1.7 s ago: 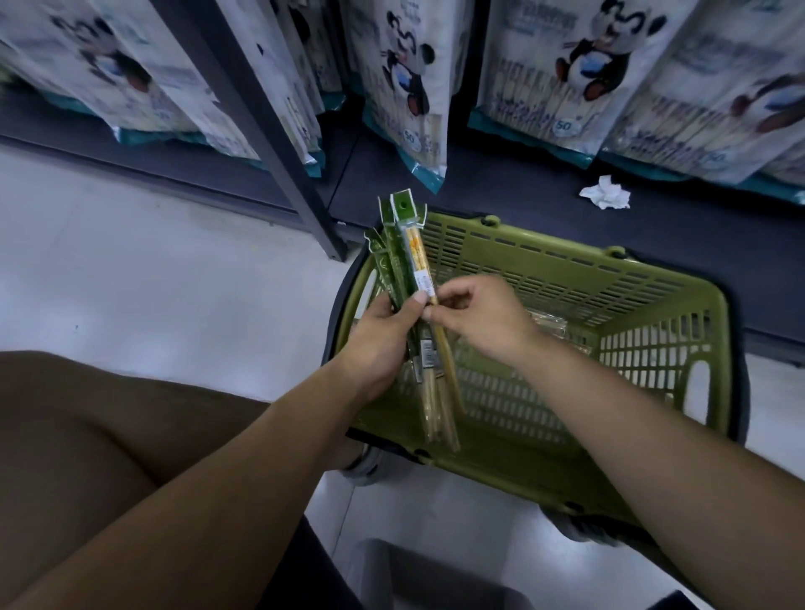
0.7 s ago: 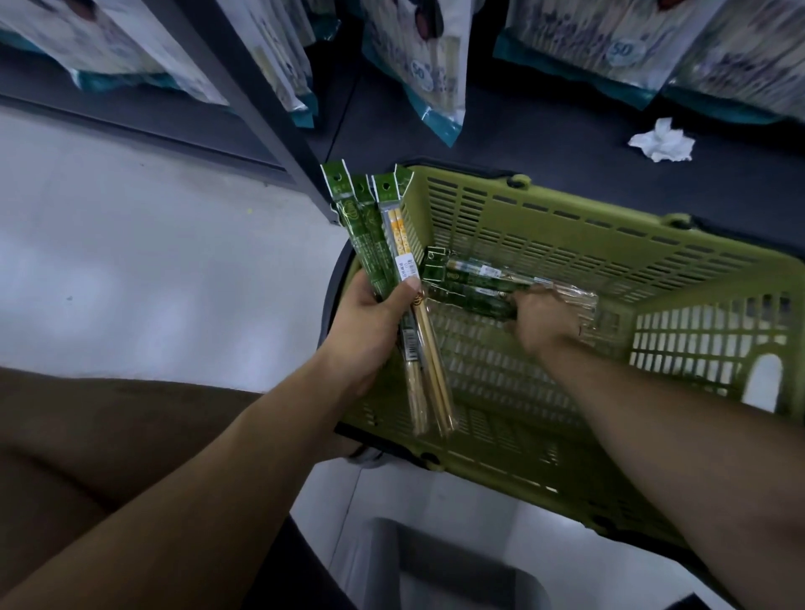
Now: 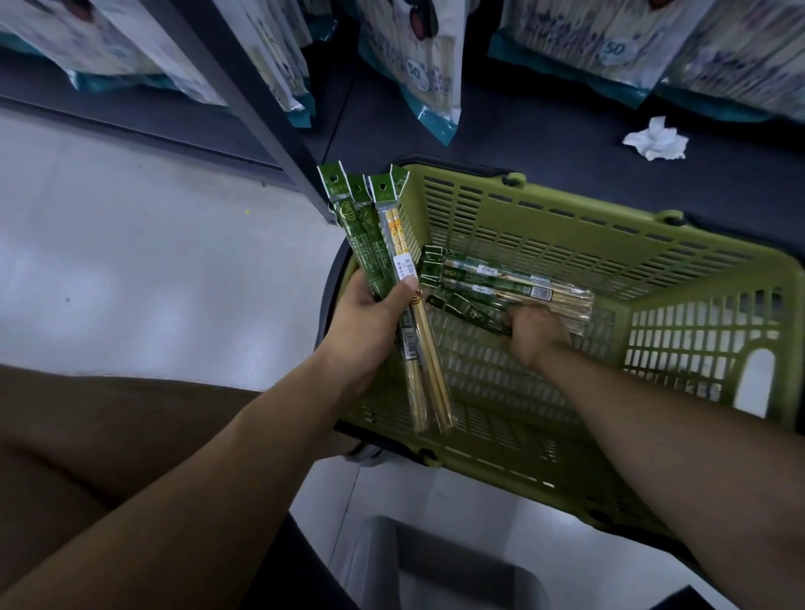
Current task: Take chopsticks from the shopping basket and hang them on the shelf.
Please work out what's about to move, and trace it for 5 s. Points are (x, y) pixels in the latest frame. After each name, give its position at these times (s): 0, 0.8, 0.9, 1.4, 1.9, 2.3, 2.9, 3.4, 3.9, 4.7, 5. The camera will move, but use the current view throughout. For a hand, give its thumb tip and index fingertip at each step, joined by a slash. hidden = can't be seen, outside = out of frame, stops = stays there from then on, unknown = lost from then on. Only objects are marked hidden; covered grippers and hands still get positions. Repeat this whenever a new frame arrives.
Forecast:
bunch of green chopstick packs: (391, 296) (414, 298) (415, 288) (536, 107) hidden hidden hidden hidden hidden hidden hidden
chopstick pack with red label: (497, 325) (440, 290) (446, 283) (617, 196) hidden hidden hidden hidden hidden hidden hidden
left hand: (410, 279)/(411, 265) (430, 272)/(443, 264) (433, 259)/(444, 246) (751, 48)/outside unknown
right hand: (508, 335)/(507, 323) (420, 303)/(434, 275) (423, 287)/(440, 281) outside unknown

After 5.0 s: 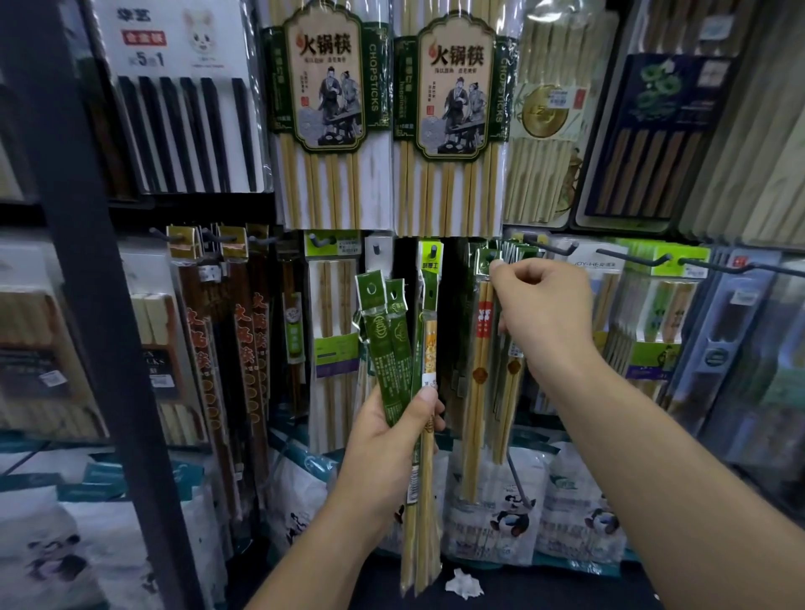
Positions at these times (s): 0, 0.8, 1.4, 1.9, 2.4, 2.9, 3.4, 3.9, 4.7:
orange-patterned chopstick pack with white sticker: (428, 418) (451, 408) (478, 373) (475, 370) (473, 366) hidden hidden hidden hidden
green chopstick pack: hidden hidden hidden hidden (429, 417) (473, 370) (471, 372) (465, 354) hidden
green chopstick pack: hidden hidden hidden hidden hidden hidden hidden (421, 422) (475, 381)
left hand: (432, 390)/(437, 389) (433, 390)/(440, 379) (432, 391)/(436, 382) (435, 395)/(442, 386) (439, 396)/(438, 391) (428, 391)/(419, 368) (410, 395)/(388, 376) (427, 385)/(435, 396) (420, 384)/(431, 398)
right hand: (503, 262)/(500, 304) (473, 285)/(463, 306) (503, 254)/(488, 287) (507, 262)/(505, 303) (453, 293)/(448, 309) (495, 260)/(488, 276) (494, 261)/(485, 285) (467, 284)/(462, 310) (504, 257)/(502, 294)

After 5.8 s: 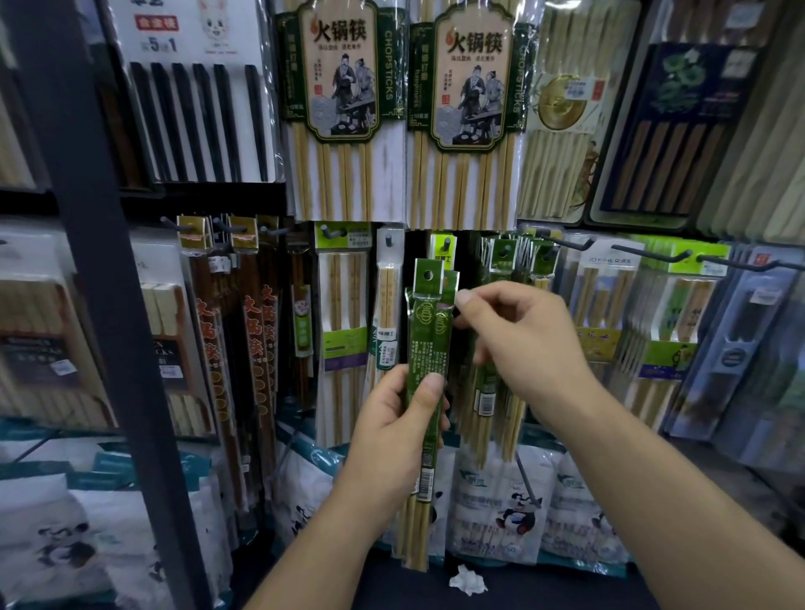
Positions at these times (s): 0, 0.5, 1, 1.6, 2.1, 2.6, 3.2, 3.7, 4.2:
bunch of green chopstick packs: (423, 409) (403, 407) (412, 419) (415, 423) (432, 429) (425, 418) (420, 425) (442, 413) (491, 366)
green chopstick pack: (430, 413) (473, 383) (486, 369) (476, 351) (488, 358) (488, 358) hidden hidden hidden
green chopstick pack: hidden hidden hidden hidden (441, 417) (463, 389) (489, 363) (486, 353) hidden
left hand: (440, 377)/(452, 387) (416, 370)/(428, 390) (427, 377)/(412, 371) (418, 372)/(440, 399) (450, 388)/(462, 404) (429, 375)/(460, 397) (423, 375)/(448, 393) (451, 372)/(450, 343) (489, 335)/(494, 328)
right hand: (459, 293)/(454, 309) (508, 262)/(498, 280) (518, 255)/(516, 294) (504, 266)/(502, 299) (470, 291)/(468, 306) (498, 275)/(487, 279) (517, 251)/(508, 266) (504, 293)/(493, 308) (521, 245)/(513, 268)

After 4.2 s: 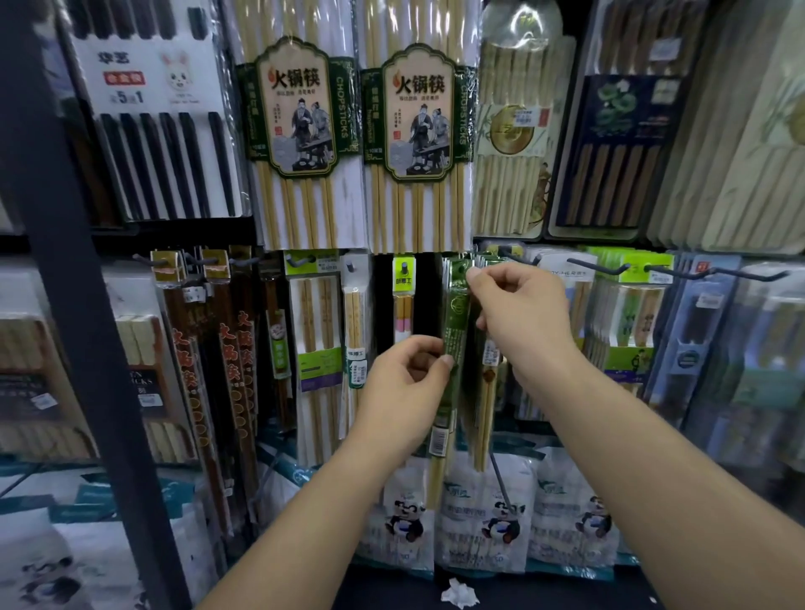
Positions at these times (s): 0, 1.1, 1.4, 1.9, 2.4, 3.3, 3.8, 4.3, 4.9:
bunch of green chopstick packs: (449, 381) (450, 359) (450, 359) (450, 359) (450, 359) hidden hidden hidden hidden
left hand: (449, 351)/(452, 345) (460, 311)/(432, 289) (452, 301)/(433, 286) (450, 304)/(435, 290) (452, 352)/(425, 334) outside outside outside outside
right hand: (473, 266)/(465, 288) (451, 350)/(472, 304) (451, 348)/(462, 309) (449, 342)/(458, 311) (458, 382)/(457, 353) outside outside outside outside

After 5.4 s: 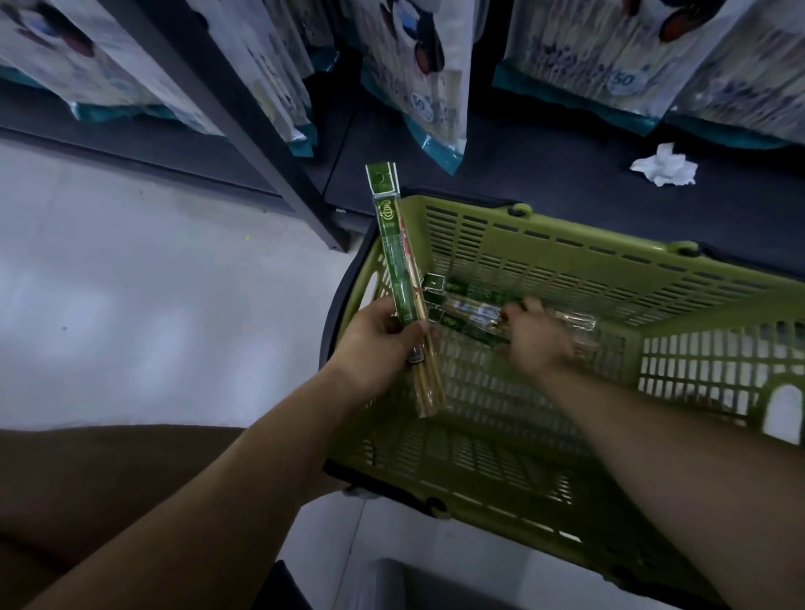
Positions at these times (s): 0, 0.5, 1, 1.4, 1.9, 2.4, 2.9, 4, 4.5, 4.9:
bunch of green chopstick packs: (406, 289) (407, 292) (413, 312) (435, 315) (415, 307) (432, 308) (719, 111) hidden hidden hidden
orange-patterned chopstick pack with white sticker: hidden hidden hidden hidden (503, 322) (488, 320) (763, 123) hidden hidden hidden
left hand: (422, 322)/(426, 313) (417, 324)/(422, 318) (432, 337)/(430, 332) (453, 349)/(444, 313) (427, 346)/(424, 324) (461, 344)/(463, 320) outside unknown
right hand: (502, 349)/(507, 313) (505, 335)/(505, 318) (469, 325)/(489, 334) (446, 312)/(442, 310) (511, 330)/(513, 315) (484, 344)/(491, 334) unknown

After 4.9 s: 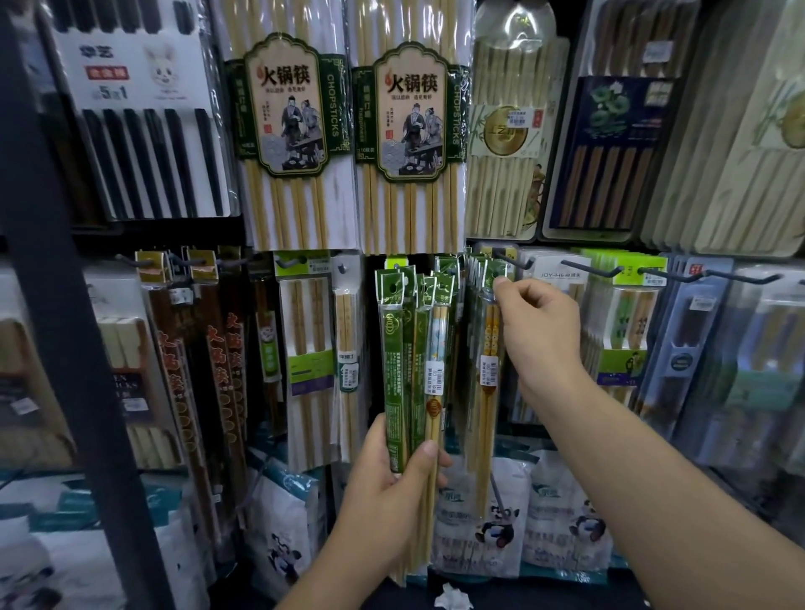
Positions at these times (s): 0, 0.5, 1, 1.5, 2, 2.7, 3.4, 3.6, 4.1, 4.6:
blue-patterned chopstick pack with white sticker: (434, 407) (452, 407) (492, 388) (496, 379) (478, 379) hidden hidden hidden hidden hidden
green chopstick pack: hidden hidden hidden (436, 414) (498, 396) (494, 382) (481, 380) stops
green chopstick pack: hidden hidden hidden hidden hidden (435, 414) (458, 408) (499, 403) (497, 392) (500, 381)
left hand: (429, 442)/(419, 417) (446, 448)/(422, 414) (436, 436)/(422, 397) (446, 449)/(410, 415) (432, 432)/(434, 436) (441, 440)/(430, 429) (449, 441)/(437, 418) (431, 433)/(428, 428) (428, 431)/(413, 422) (428, 429)/(435, 444)
right hand: (502, 277)/(503, 313) (480, 289)/(467, 319) (503, 274)/(497, 311) (502, 287)/(501, 311) (504, 275)/(491, 299) (500, 280)/(499, 307) (489, 304)/(474, 318) (507, 278)/(490, 299) (508, 271)/(513, 310) (509, 274)/(515, 310)

